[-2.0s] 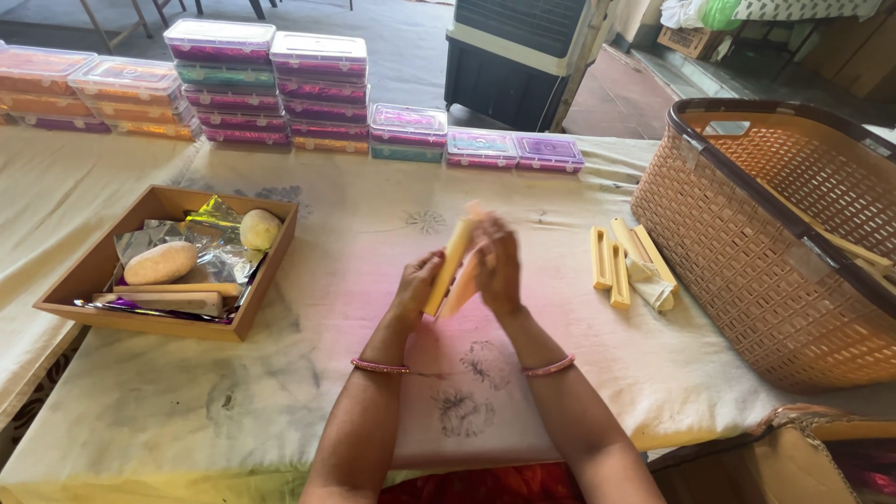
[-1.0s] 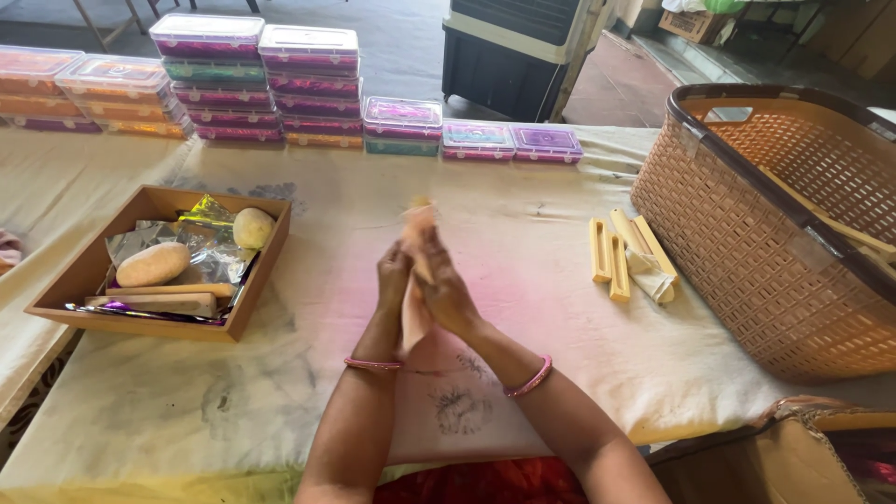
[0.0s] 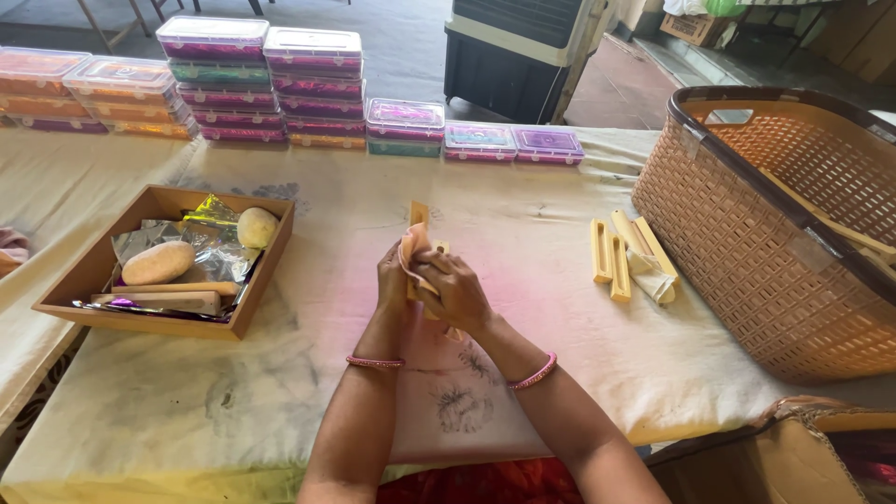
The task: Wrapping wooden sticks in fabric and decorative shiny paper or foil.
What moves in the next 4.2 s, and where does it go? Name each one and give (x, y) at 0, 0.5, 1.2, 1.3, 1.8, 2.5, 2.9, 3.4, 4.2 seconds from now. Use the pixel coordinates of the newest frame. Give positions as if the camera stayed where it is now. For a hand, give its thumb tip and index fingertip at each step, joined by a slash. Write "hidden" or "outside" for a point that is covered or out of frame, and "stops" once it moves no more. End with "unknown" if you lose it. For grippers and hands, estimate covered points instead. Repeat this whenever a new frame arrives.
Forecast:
grooved wooden stick: (417, 241) (416, 242) (424, 252) (415, 249) (434, 259) (438, 264) (417, 256) (434, 264) (425, 255)
pale pink cloth: (417, 262) (418, 263) (448, 301) (440, 315) (453, 298) (459, 301) (442, 314) (458, 301) (446, 302)
left hand: (405, 240)/(420, 234) (403, 244)/(415, 234) (420, 241)/(427, 232) (408, 239)/(415, 230) (427, 247)/(436, 240) (431, 252)/(441, 247) (406, 243)/(415, 239) (427, 251)/(437, 246) (417, 243)/(426, 238)
right hand: (419, 285)/(414, 266) (422, 287)/(419, 275) (429, 277)/(432, 267) (417, 292)/(416, 280) (439, 261)/(443, 247) (451, 259)/(451, 244) (422, 298)/(418, 286) (443, 266)/(443, 247) (430, 273)/(431, 259)

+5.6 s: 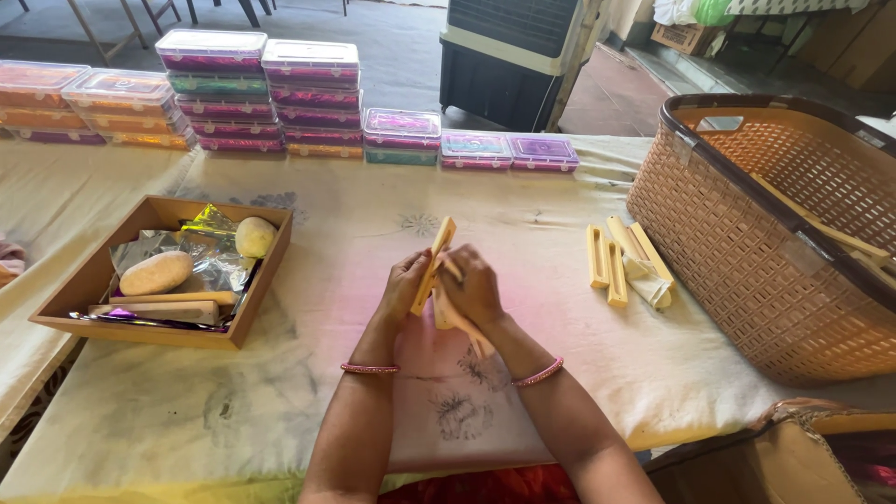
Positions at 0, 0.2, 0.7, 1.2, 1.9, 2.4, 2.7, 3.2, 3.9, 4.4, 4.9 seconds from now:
grooved wooden stick: (433, 266) (420, 256) (412, 262) (434, 263) (417, 262) (391, 250) (394, 254) (392, 254) (388, 245) (406, 245) (391, 243)
grooved wooden stick: (441, 294) (441, 294) (441, 294) (441, 294) (429, 286) (416, 258) (417, 262) (415, 260) (401, 253) (417, 249) hidden
pale pink cloth: (454, 302) (465, 298) (443, 260) (461, 274) (450, 280) (448, 304) (447, 311) (434, 295) (425, 279) (430, 319) (409, 281)
left hand: (427, 252)/(440, 253) (418, 244)/(428, 244) (398, 248)/(412, 243) (443, 255)/(448, 255) (427, 254)/(434, 250) (401, 239)/(410, 237) (405, 244)/(410, 243) (405, 244)/(408, 242) (376, 241)/(395, 226) (403, 242)/(409, 225) (384, 243)/(405, 231)
right hand: (441, 265)/(442, 256) (450, 271)/(447, 259) (425, 276)/(440, 252) (455, 253)/(462, 239) (437, 265)/(445, 252) (443, 272)/(443, 269) (421, 277)/(431, 271) (417, 284)/(427, 265) (424, 277)/(416, 269) (422, 292)/(419, 284) (402, 304)/(391, 261)

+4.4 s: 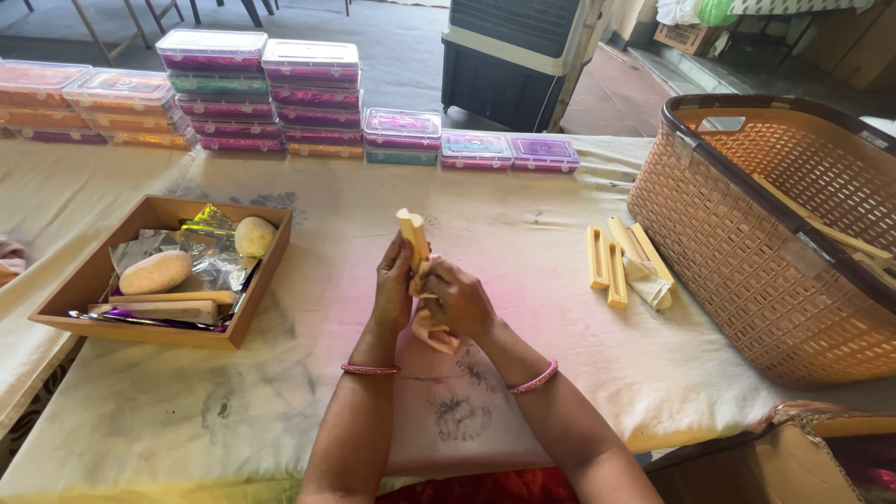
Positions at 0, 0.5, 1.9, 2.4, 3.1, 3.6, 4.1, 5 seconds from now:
grooved wooden stick: (409, 245) (393, 244) (399, 255) (438, 284) (447, 278) stops
grooved wooden stick: (420, 249) hidden (409, 253) (439, 280) (439, 280) (439, 281) (443, 277) hidden
pale pink cloth: (433, 319) (412, 282) (422, 318) (453, 295) (449, 294) (462, 293) (470, 292) (462, 303)
left hand: (406, 243)/(411, 225) (386, 244)/(407, 231) (400, 243)/(399, 233) (440, 294)/(428, 277) (439, 288)/(424, 272) (439, 287)/(427, 270) (451, 284)/(429, 271) (440, 288)/(431, 273)
right hand: (425, 292)/(422, 284) (405, 305)/(394, 261) (417, 294)/(419, 246) (448, 280)/(445, 264) (432, 276)/(436, 247) (449, 264)/(461, 240) (456, 258)/(469, 233) (435, 269)/(445, 242)

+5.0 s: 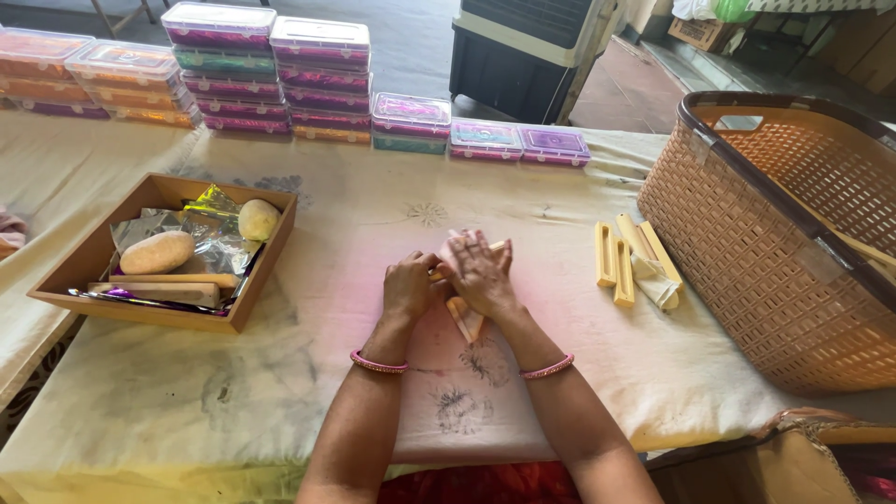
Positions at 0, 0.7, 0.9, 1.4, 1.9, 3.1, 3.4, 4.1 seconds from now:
pale pink cloth: (468, 297) (466, 302) (472, 292) (457, 283) (488, 284) (480, 263) (494, 261) (483, 255)
right hand: (442, 263)/(452, 235) (435, 273)/(437, 244) (453, 254)/(466, 235) (425, 281)/(431, 242) (502, 229)/(510, 221) (436, 270)/(438, 243) (473, 245)/(488, 243) (448, 264)/(456, 242)

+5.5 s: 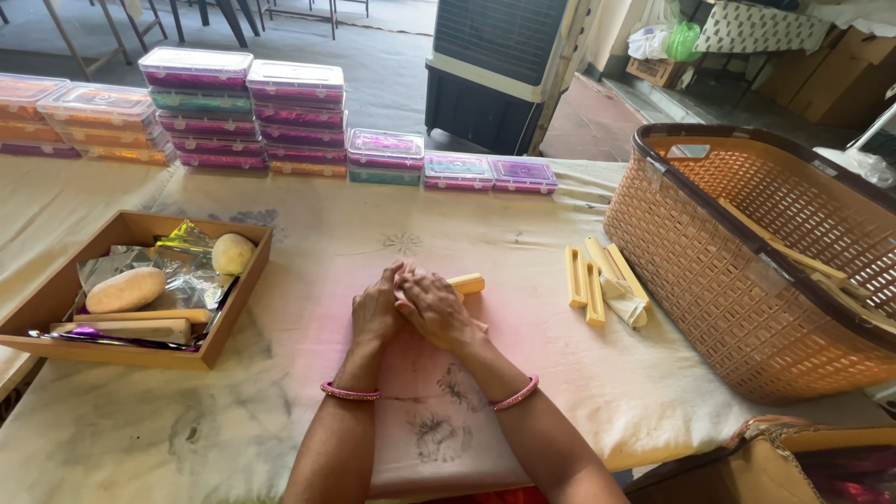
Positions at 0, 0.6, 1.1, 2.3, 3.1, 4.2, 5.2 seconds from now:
grooved wooden stick: (442, 288) (434, 294) (455, 273) (450, 289) (442, 283) (433, 293) (428, 286)
grooved wooden stick: (444, 293) (451, 285) (458, 278) (453, 293) (445, 291) (436, 304) (433, 295)
pale pink cloth: (431, 297) (454, 277) (492, 273) (487, 250) (520, 275) stops
oval beige stone: (126, 290) (126, 290) (126, 290) (126, 290) (126, 290) (122, 296) (66, 251)
left hand: (408, 303)/(400, 268) (430, 303)/(424, 281) (437, 296)/(434, 268) (442, 285)/(452, 279) (428, 306)/(421, 287) (194, 257)/(184, 239) (111, 243)/(72, 249)
right hand: (401, 295)/(402, 271) (434, 282)/(444, 270) (514, 247)/(494, 253) (470, 255)/(474, 231) (446, 276)/(461, 247) (449, 283)/(451, 271) (201, 264)/(185, 255)

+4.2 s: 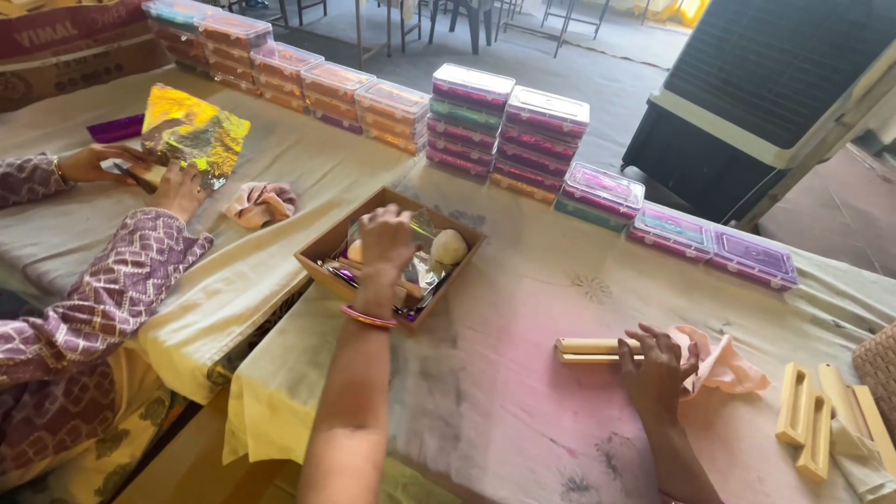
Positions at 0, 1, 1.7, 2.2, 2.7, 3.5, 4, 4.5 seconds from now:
oval beige stone: (367, 249) (346, 205) stops
shiny silver-gold foil sheet: (414, 263) (414, 263) (391, 232) (394, 233) (395, 237) (395, 238) (390, 236) (388, 234)
left hand: (413, 232)/(411, 215) (367, 204)/(341, 199) stops
right hand: (623, 342)/(629, 331) (411, 239)/(403, 227) (415, 244)/(409, 243) (416, 231)/(419, 214) (412, 238)/(409, 233) (427, 242)/(427, 238) (421, 247)/(412, 241) (416, 241)/(410, 236)

